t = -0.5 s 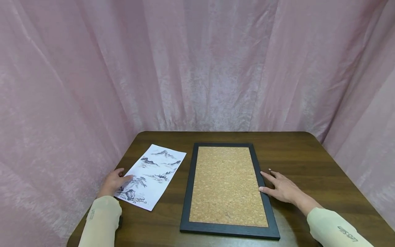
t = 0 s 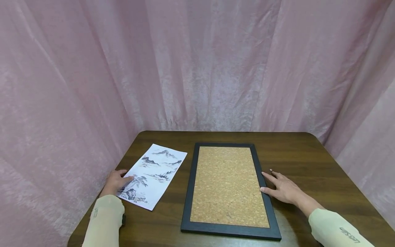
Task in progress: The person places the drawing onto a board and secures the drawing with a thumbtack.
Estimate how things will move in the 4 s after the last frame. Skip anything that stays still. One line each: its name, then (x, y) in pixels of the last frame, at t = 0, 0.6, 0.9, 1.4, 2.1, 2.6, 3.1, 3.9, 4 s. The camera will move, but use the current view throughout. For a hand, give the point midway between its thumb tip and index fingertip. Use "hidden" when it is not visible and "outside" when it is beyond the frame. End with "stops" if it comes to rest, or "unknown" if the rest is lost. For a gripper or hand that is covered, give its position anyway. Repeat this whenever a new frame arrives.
ink landscape drawing on white paper: (153, 174) (152, 175) (152, 173) (152, 162) (162, 147) (162, 148) stops
left hand: (127, 174) (127, 175) (125, 172) (127, 161) (135, 153) stops
right hand: (259, 180) (259, 179) (260, 179) (260, 180) (254, 172) (234, 159) (217, 158) (205, 146) (204, 143)

